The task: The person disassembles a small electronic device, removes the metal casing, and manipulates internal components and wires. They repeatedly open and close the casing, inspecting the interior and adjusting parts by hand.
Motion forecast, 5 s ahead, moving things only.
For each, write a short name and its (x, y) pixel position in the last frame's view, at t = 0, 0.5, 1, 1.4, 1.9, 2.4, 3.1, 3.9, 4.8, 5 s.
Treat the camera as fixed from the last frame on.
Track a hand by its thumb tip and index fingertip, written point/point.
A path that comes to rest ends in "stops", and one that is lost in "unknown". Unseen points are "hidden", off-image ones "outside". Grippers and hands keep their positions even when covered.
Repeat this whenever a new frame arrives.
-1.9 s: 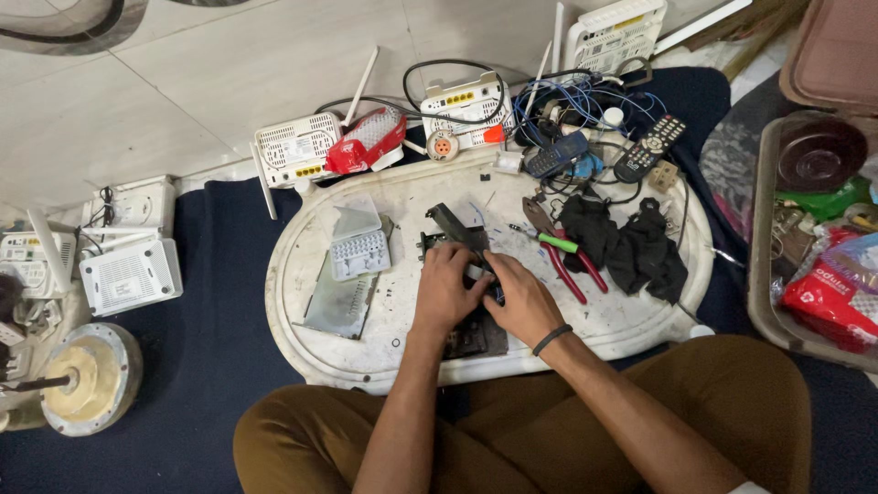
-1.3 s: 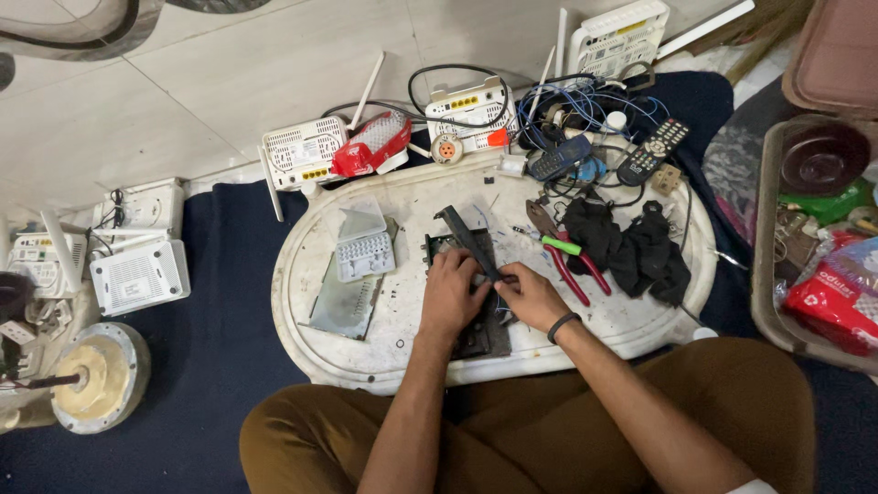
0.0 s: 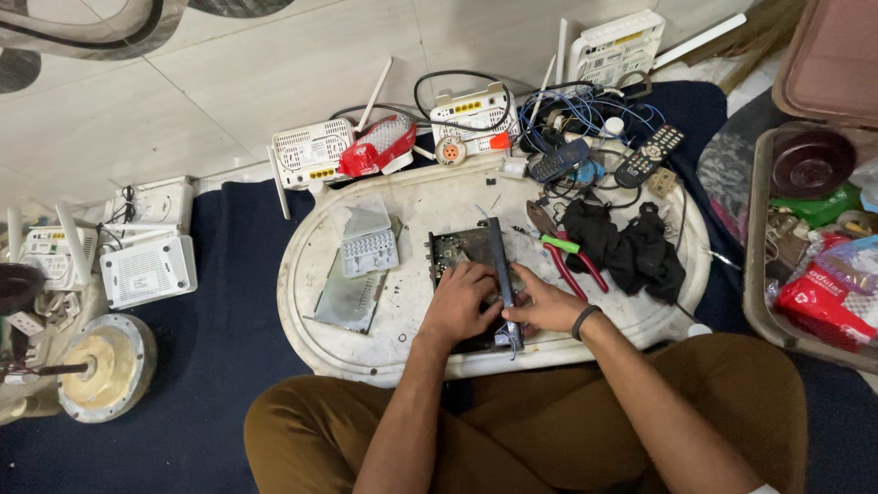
black front panel strip: (503, 281) (506, 282) (513, 267) (519, 259) (518, 258) (508, 277) stops
left hand: (498, 307)/(494, 291) (500, 308)/(495, 297) (501, 298)/(501, 277) (506, 284)/(509, 265) (509, 282)/(508, 261) (492, 289)/(485, 275) (491, 291)/(480, 280) (494, 288)/(490, 281) stops
right hand: (506, 316)/(513, 264) (507, 318)/(516, 265) (510, 300)/(517, 251) (519, 294)/(526, 250) (518, 292)/(523, 253) (509, 307)/(514, 269) (509, 313)/(516, 259) (506, 316)/(503, 269) (506, 317)/(518, 250) (512, 315)/(520, 250)

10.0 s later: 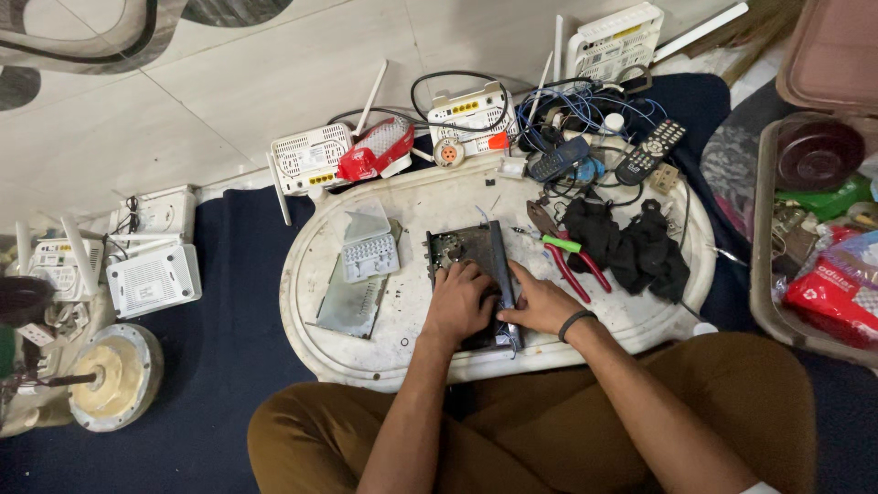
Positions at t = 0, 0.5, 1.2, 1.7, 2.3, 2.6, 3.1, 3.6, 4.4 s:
left hand: (491, 301)/(490, 288) (504, 341)/(490, 323) (484, 325)/(492, 318) (489, 312)/(487, 307) (483, 314)/(477, 308) (480, 308)/(484, 298) (485, 306)/(484, 306) (490, 310)/(484, 314) (491, 313)/(484, 311)

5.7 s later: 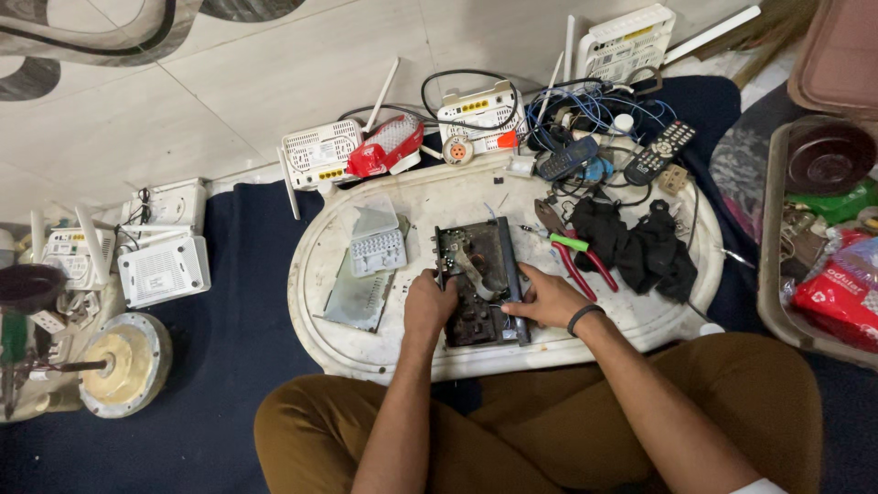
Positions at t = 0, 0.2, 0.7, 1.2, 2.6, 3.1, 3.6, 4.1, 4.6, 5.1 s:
clear plastic screwdriver bit case: (377, 244) (377, 244) (377, 244) (377, 244) (399, 232) (416, 213) (448, 221) (451, 221) (471, 230) (486, 234)
green-handled screwdriver: (565, 242) (565, 242) (565, 242) (565, 242) (565, 242) (565, 242) (565, 242) (530, 247) (526, 243) (541, 248)
left hand: (454, 278)/(434, 276) (454, 278)/(435, 274) (399, 281)/(388, 271) (386, 289)/(379, 287) (415, 265)/(373, 250) (402, 236)/(395, 231) (427, 244)/(420, 234) (431, 244)/(423, 234) (451, 253)/(441, 234) (466, 257)/(459, 234)
right hand: (505, 312)/(518, 262) (505, 311)/(517, 263) (504, 310)/(515, 272) (504, 302)/(521, 268) (425, 255)/(424, 225) (450, 245)/(450, 214) (548, 250)/(551, 239) (524, 275)/(523, 259) (522, 256)/(523, 251) (516, 247)/(514, 239)

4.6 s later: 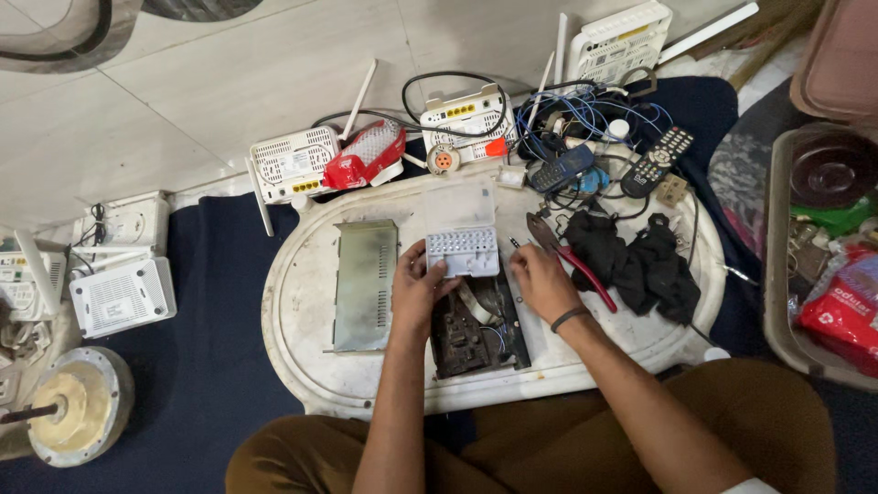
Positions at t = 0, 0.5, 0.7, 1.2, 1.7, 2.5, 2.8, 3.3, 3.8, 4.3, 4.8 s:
black front panel strip: (512, 313) (512, 313) (512, 313) (512, 313) (512, 313) (512, 313) (512, 313) (515, 296) (513, 296) (512, 296) (522, 332)
clear plastic screwdriver bit case: (461, 239) (479, 243) (486, 244) (489, 245) (461, 230) (447, 200) (449, 201) (442, 210) stops
vented metal casing cover: (365, 285) (365, 285) (365, 285) (365, 285) (365, 285) (365, 285) (365, 285) (365, 285) (363, 280) (362, 260) (474, 283)
green-handled screwdriver: (523, 255) (540, 262) (537, 262) (532, 266) (531, 250) (528, 249) (529, 253) stops
left hand: (441, 264)/(429, 242) (457, 268)/(448, 243) (463, 269)/(453, 241) (469, 269)/(458, 241) (445, 257)/(429, 236) (436, 225)/(411, 204) (436, 228)/(419, 217) (411, 261)/(401, 241) (400, 300)/(331, 274) (400, 277)/(323, 254) (454, 303)/(482, 271)
right hand: (516, 264)/(517, 259) (510, 258)/(508, 248) (507, 261)/(507, 250) (507, 262)/(508, 252) (512, 251)/(513, 236) (504, 265)/(505, 252) (502, 269)/(504, 253) (506, 275)/(512, 252) (500, 280)/(512, 255) (499, 277)/(512, 249) (506, 272)/(496, 240)

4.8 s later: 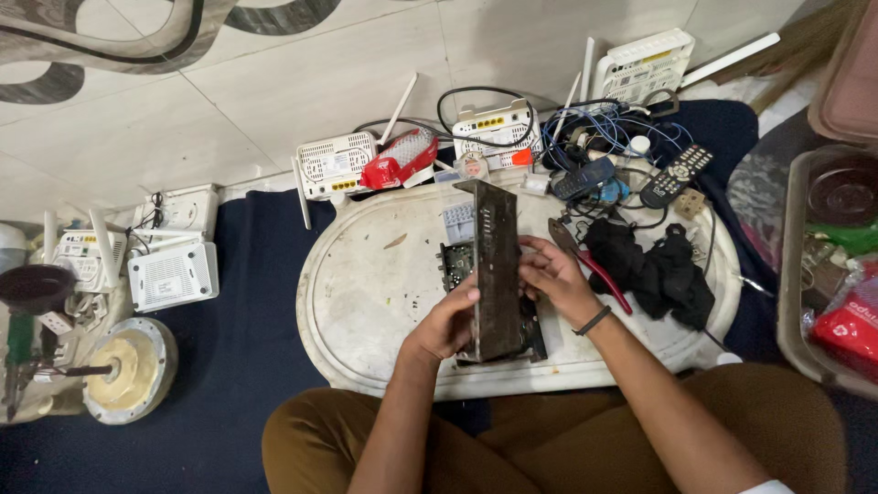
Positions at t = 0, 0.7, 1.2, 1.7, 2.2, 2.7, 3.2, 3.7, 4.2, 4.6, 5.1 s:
open black device chassis with circuit board: (473, 299) (473, 299) (457, 305) (454, 303) (473, 313) (473, 313) (473, 313) (473, 313) (473, 313) (439, 282) (439, 272)
vented metal casing cover: (495, 272) (500, 296) (491, 299) (490, 300) (496, 299) (512, 306) (501, 257) (522, 234) (496, 293) stops
left hand: (475, 293)/(502, 269) (430, 277)/(428, 266) (451, 288)/(445, 273) (454, 284)/(444, 276) (442, 269)/(440, 268) (421, 252)/(454, 253) (429, 261)/(441, 245) (476, 283)/(470, 251) (445, 280)/(442, 268) (452, 285)/(444, 270) (453, 274)/(442, 266)
right hand: (524, 272)/(516, 243) (522, 278)/(519, 265) (509, 286)/(514, 267) (504, 290)/(515, 260) (518, 282)/(515, 263) (526, 274)/(512, 260) (632, 226)/(611, 219) (560, 238)/(552, 231) (517, 272)/(510, 266) (506, 271)/(500, 270) (504, 272)/(507, 260)

